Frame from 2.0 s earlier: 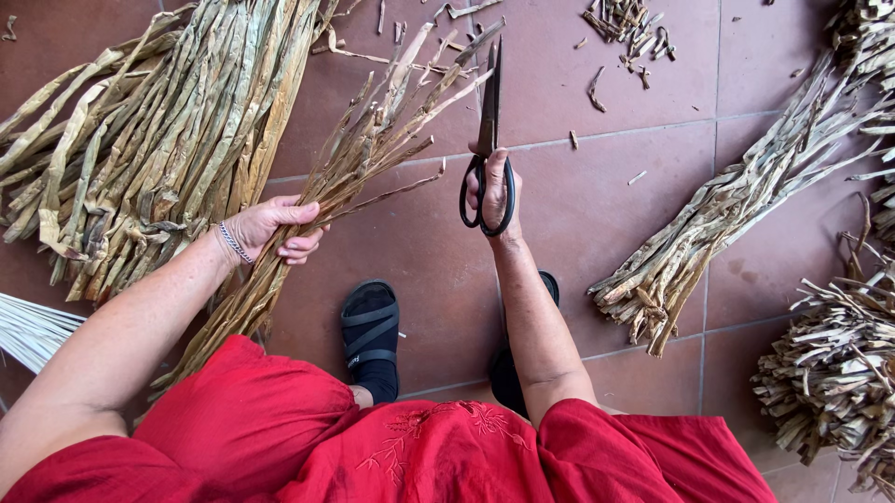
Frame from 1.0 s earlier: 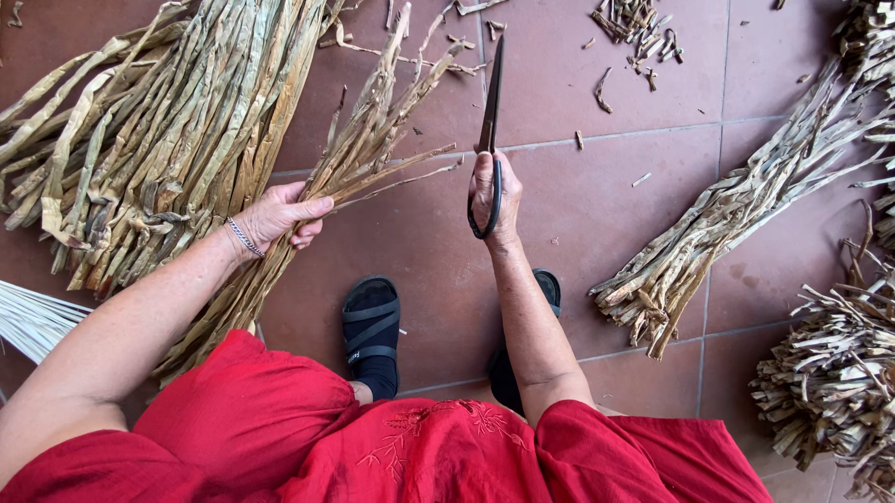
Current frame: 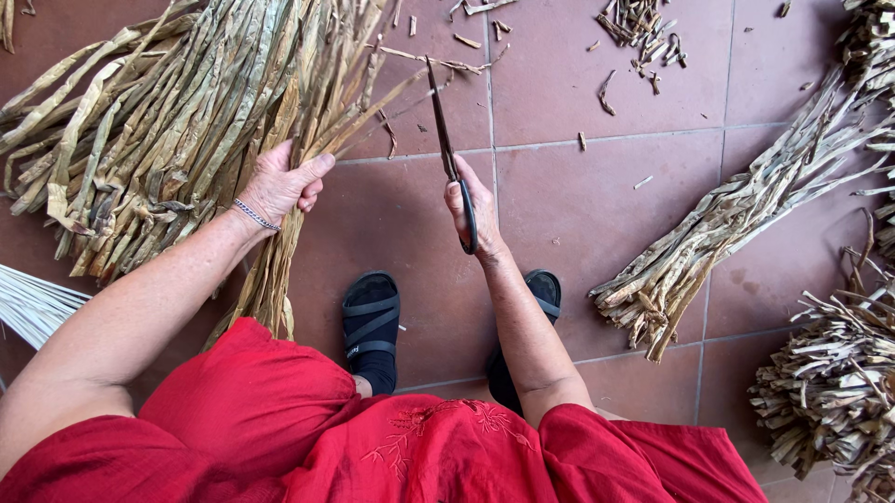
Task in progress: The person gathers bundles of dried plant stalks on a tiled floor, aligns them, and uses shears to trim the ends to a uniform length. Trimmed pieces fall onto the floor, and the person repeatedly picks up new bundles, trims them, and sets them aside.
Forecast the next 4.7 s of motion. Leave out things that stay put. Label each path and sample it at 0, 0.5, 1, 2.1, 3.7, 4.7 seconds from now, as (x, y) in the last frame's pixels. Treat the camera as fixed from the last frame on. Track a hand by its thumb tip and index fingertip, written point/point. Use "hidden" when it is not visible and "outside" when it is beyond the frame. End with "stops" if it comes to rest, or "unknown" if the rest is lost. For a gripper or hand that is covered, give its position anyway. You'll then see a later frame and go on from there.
black-handled metal shears: (450, 158) (462, 148) (453, 149) (477, 150) (463, 130) (463, 130)
bundle of dried brown stalks: (301, 161) (313, 162) (317, 173) (295, 138) (663, 290) (722, 229)
left hand: (329, 159)/(324, 159) (340, 164)/(335, 164) (347, 181)/(343, 176) (338, 119)/(321, 128) (297, 154)/(302, 135) (271, 170)/(267, 139)
right hand: (450, 183)/(458, 153) (458, 172)/(455, 151) (444, 174)/(453, 149) (462, 183)/(481, 157) (694, 237)/(758, 259) (687, 229)/(733, 230)

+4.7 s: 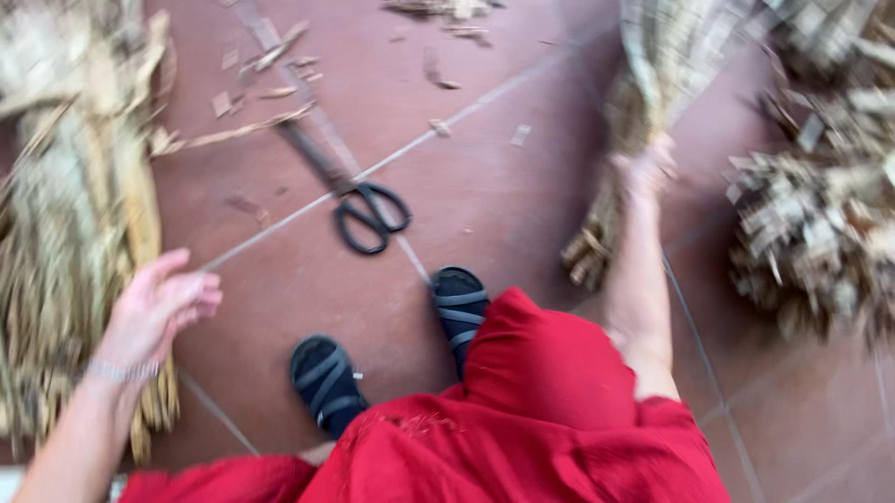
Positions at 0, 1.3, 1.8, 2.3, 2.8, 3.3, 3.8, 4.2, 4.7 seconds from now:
bundle of dried tan stalks: hidden hidden (228, 216) (233, 218) (276, 155) (239, 207) (428, 21) (312, 76) (275, 106)
left hand: (191, 284)/(185, 257) (141, 259)/(105, 247) (258, 278)/(244, 257) (245, 245)/(216, 234) (206, 254)/(166, 243) (278, 253)/(270, 247) (195, 267)/(182, 247) (95, 212)/(55, 208) (43, 217)/(42, 216)
right hand: (608, 148)/(651, 128) (221, 215)/(207, 185) (163, 214)/(184, 203) (182, 203)/(189, 199) (226, 114)/(249, 117) (193, 182)/(203, 184) outside (279, 30)/(291, 50) (237, 67)/(248, 80)

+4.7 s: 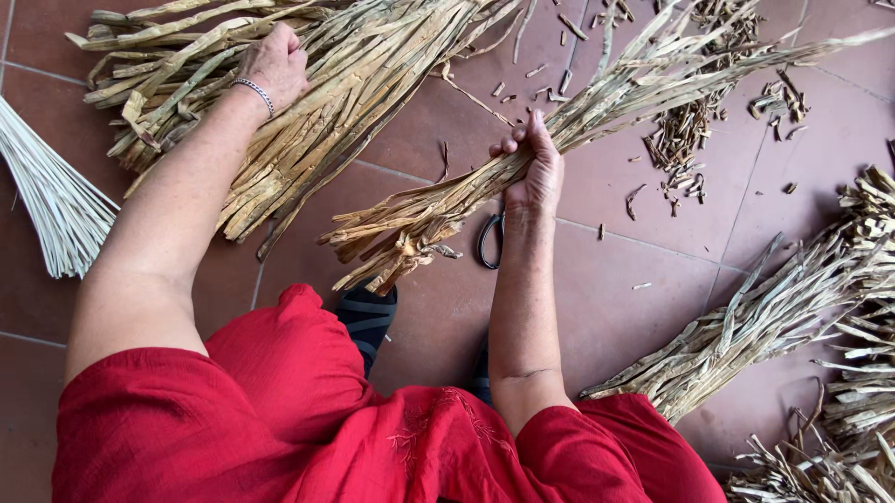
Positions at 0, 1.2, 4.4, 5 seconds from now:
bundle of dried tan stalks: (531, 154) (500, 159) (459, 55) (434, 135)
left hand: (301, 59)/(301, 57) (364, 154)/(363, 117) (484, 108)/(472, 40) (409, 187)/(408, 172)
right hand: (540, 115)/(534, 125) (503, 116)/(495, 109) outside (544, 51)/(510, 27)

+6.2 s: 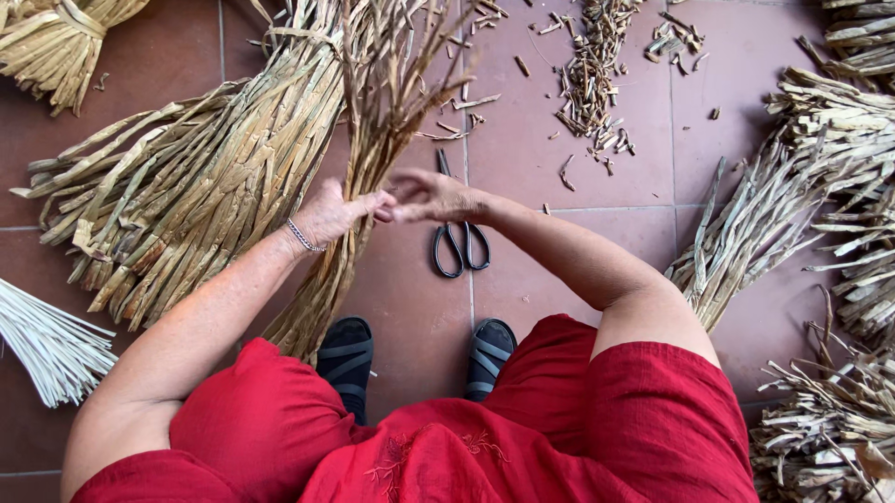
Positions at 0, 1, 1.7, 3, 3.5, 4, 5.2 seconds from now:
black-handled metal shears: (453, 224) (473, 190) (479, 144) (498, 144) (517, 141) (504, 148) (479, 154)
bundle of dried tan stalks: (354, 203) (296, 175) (298, 179) (296, 207) (296, 209) (300, 217) (319, 213)
left hand: (383, 200)/(385, 205) (330, 157)/(333, 176) (336, 161)/(334, 186) (341, 202)/(326, 218) (340, 207)/(326, 226) (343, 217)/(327, 235) (352, 213)/(342, 201)
right hand: (399, 219)/(399, 186) (466, 205)/(476, 195) (470, 157)/(458, 142) (491, 150)/(482, 148) (501, 151)/(495, 143) (492, 158)/(499, 154) (472, 172)/(474, 158)

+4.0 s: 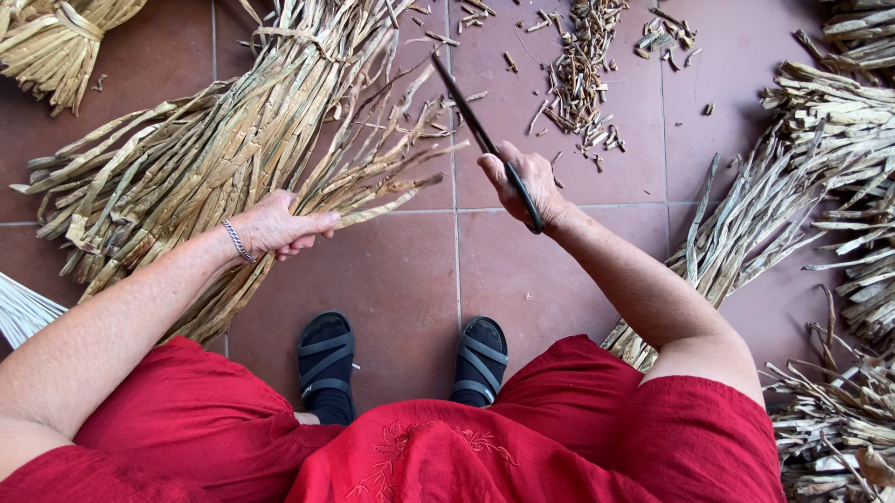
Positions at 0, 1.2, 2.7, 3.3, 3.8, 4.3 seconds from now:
black-handled metal shears: (489, 147) (465, 152) (476, 133) (455, 164) (458, 170) (455, 160)
bundle of dried tan stalks: (294, 217) (314, 214) (276, 172) (279, 191) (285, 194) (292, 201)
left hand: (336, 217)/(322, 235) (345, 214)/(337, 202) (313, 148)/(307, 156) (322, 167)/(312, 175) (327, 174)/(319, 186) (333, 185)/(319, 192)
right hand: (485, 159)/(493, 156) (463, 172)/(467, 159) (472, 152)/(467, 142) (455, 183)/(452, 166) (456, 187)/(456, 182) (448, 188)/(465, 152)

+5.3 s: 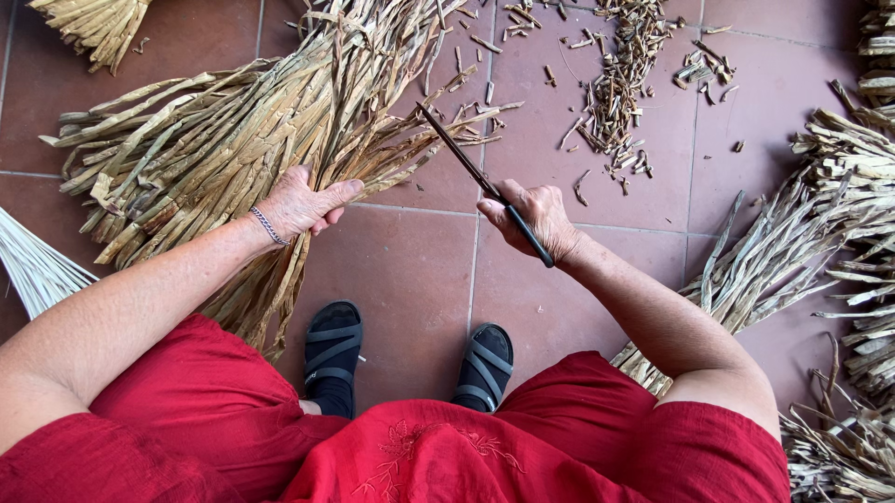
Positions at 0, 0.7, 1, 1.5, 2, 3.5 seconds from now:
black-handled metal shears: (485, 184) (488, 184) (492, 176) (481, 183) (503, 180) (498, 200)
bundle of dried tan stalks: (315, 193) (316, 198) (315, 199) (322, 205) (277, 182) (394, 166)
left hand: (358, 186)/(343, 194) (360, 191)/(345, 195) (359, 189)/(340, 193) (370, 197)/(350, 203) (321, 176)/(300, 178) (408, 112)/(400, 110)
right hand: (481, 207)/(493, 194) (484, 205)/(496, 193) (483, 203)/(504, 177) (477, 202)/(493, 181) (503, 201)/(511, 170) (380, 219)/(388, 186)

